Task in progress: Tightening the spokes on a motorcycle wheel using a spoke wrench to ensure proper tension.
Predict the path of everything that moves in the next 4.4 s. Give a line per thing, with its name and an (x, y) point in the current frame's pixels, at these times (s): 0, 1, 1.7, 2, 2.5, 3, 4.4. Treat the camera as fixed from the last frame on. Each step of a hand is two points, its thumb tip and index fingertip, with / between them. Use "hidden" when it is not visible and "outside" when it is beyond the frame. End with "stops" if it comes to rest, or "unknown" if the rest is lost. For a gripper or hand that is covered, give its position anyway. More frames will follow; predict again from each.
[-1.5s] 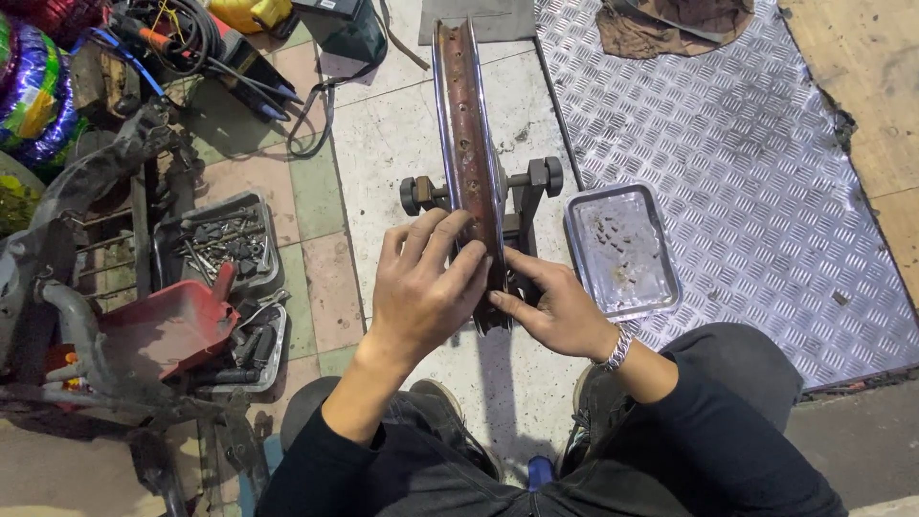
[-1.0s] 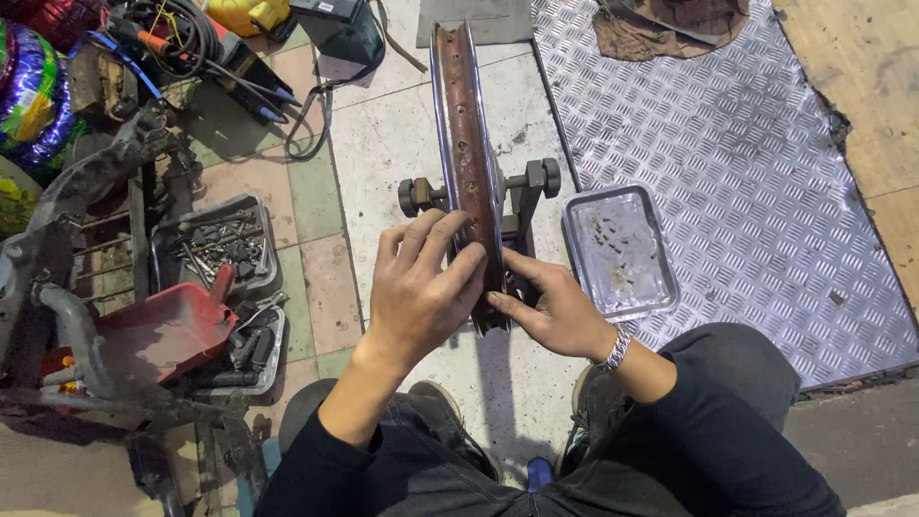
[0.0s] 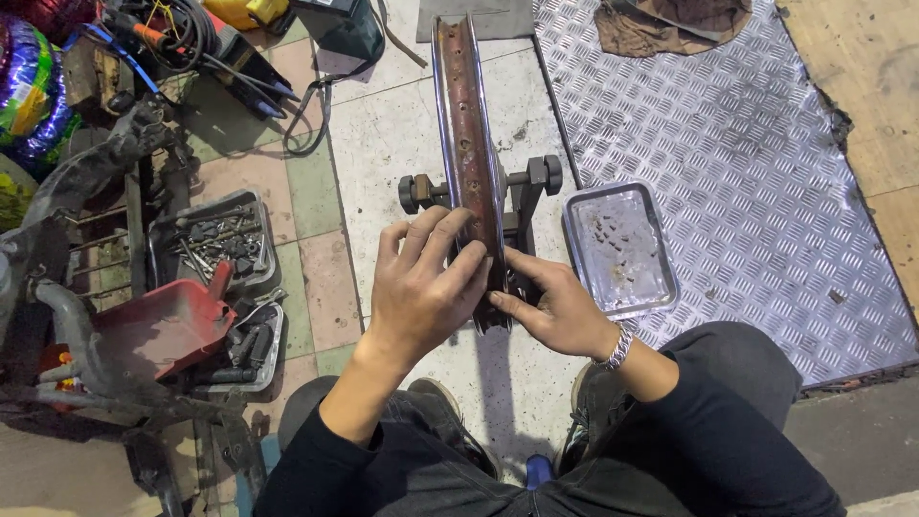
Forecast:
rusty spoked motorcycle wheel: (471, 169) (471, 172) (470, 172) (472, 172) (471, 171) (473, 172) (482, 194)
left hand: (482, 252)/(479, 252) (484, 254)/(481, 252) (484, 257)/(482, 250) (484, 255)/(482, 251) (481, 258)/(481, 256) (484, 257)/(481, 253) (536, 381)/(532, 373)
right hand: (492, 295)/(484, 248) (490, 297)/(481, 246) (494, 297)/(486, 250) (496, 295)/(486, 249) (497, 296)/(488, 250) (499, 297)/(490, 251) (600, 298)/(590, 290)

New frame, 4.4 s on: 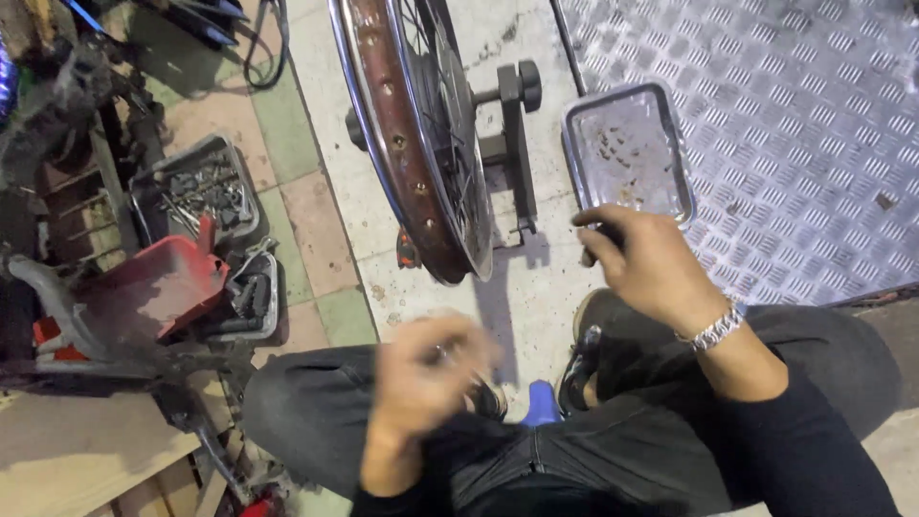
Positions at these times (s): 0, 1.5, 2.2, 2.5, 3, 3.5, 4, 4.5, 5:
rusty spoked motorcycle wheel: (424, 122) (404, 122) (406, 121) (405, 121) (404, 121) (407, 119) stops
left hand: (502, 344)/(497, 334) (479, 244)/(473, 236) (477, 233)/(475, 231) stops
right hand: (586, 237)/(576, 226) (513, 219)/(502, 214) (511, 222)/(502, 213) (510, 223)/(501, 212) (497, 243)/(491, 231) (512, 218)/(505, 210) (502, 211)/(499, 203) (503, 217)/(501, 208) (503, 233)/(503, 219)

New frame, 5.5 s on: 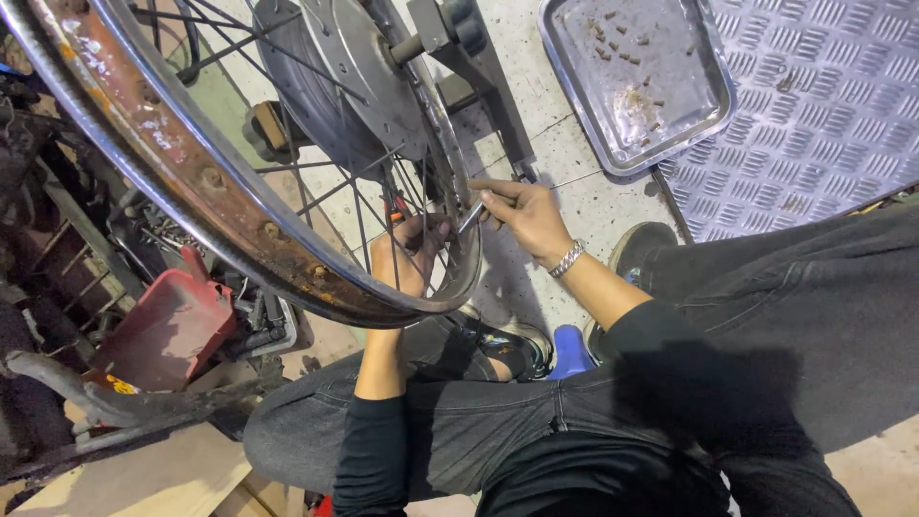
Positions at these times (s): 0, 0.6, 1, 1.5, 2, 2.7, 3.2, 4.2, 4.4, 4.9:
small silver spoke wrench: (471, 217) (474, 229) (471, 219) (472, 218) (469, 219) (476, 225) (472, 215) (467, 231) (465, 238) (474, 218)
right hand: (483, 194)/(477, 181) (476, 233)/(468, 217) (487, 199)/(479, 184) (480, 200)/(478, 184) (481, 199)/(479, 195) (480, 226)/(475, 204) (484, 200)/(479, 183) (468, 234)/(462, 215) (471, 243)/(459, 229) (486, 199)/(481, 183)

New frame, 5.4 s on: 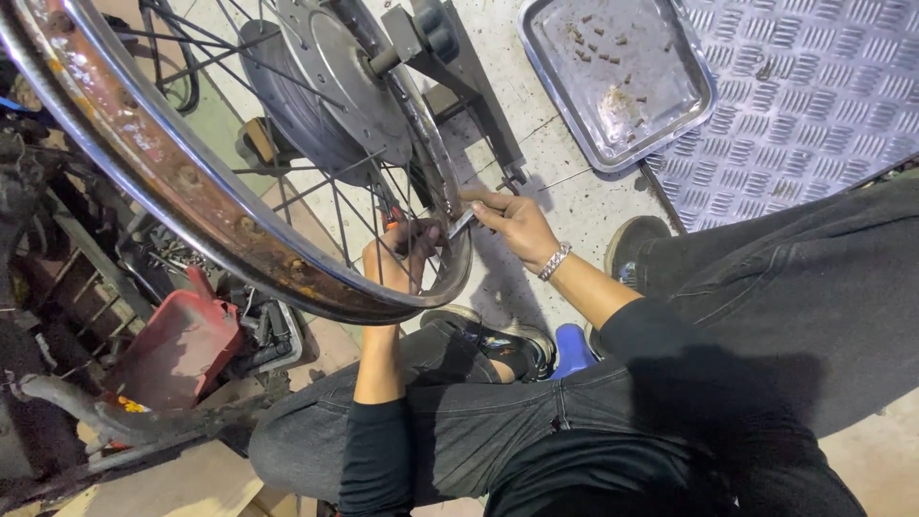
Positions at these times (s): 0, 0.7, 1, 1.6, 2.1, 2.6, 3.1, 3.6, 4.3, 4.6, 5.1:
small silver spoke wrench: (462, 221) (451, 239) (466, 214) (462, 217) (461, 223) (471, 217) (484, 209) (468, 224) (469, 201) (470, 203) (463, 217)
left hand: (439, 228)/(438, 234) (436, 228)/(434, 229) (438, 228)/(437, 228) (438, 228)/(436, 231) (437, 230)/(434, 231) (437, 363)/(436, 367) (436, 386)/(418, 400) (434, 310)/(417, 294) (421, 221)/(414, 208) (422, 213)/(420, 202) (423, 220)/(425, 216)
right hand: (471, 201)/(470, 190) (460, 244)/(448, 231) (476, 201)/(468, 186) (472, 194)/(466, 184) (469, 204)/(469, 191) (478, 214)/(477, 198) (500, 181)/(500, 179) (478, 200)/(475, 196) (482, 185)/(480, 177) (476, 188)/(474, 179) (454, 217)/(456, 201)

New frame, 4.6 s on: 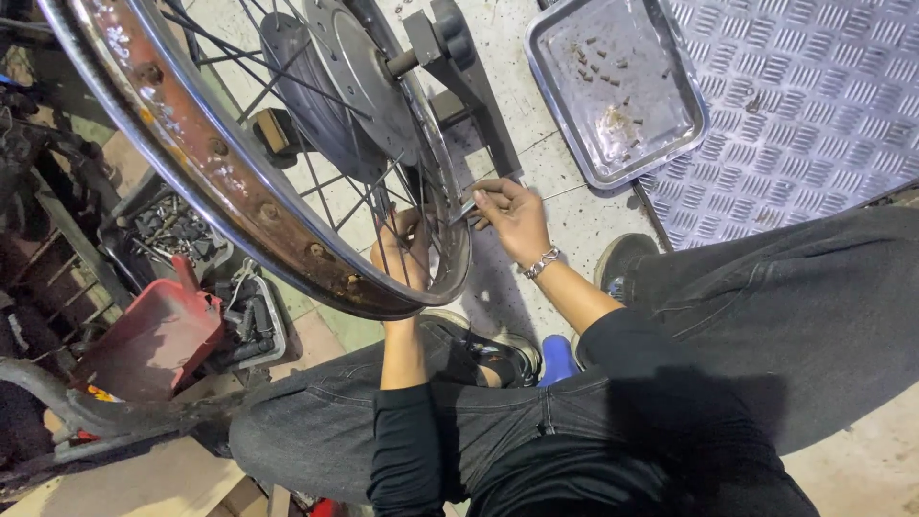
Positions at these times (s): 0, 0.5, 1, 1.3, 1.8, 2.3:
right hand: (476, 192)/(474, 183) (453, 218)/(456, 203) (473, 195)/(476, 185) (467, 194)/(467, 186) (468, 219)/(474, 207) (470, 198)/(471, 190)

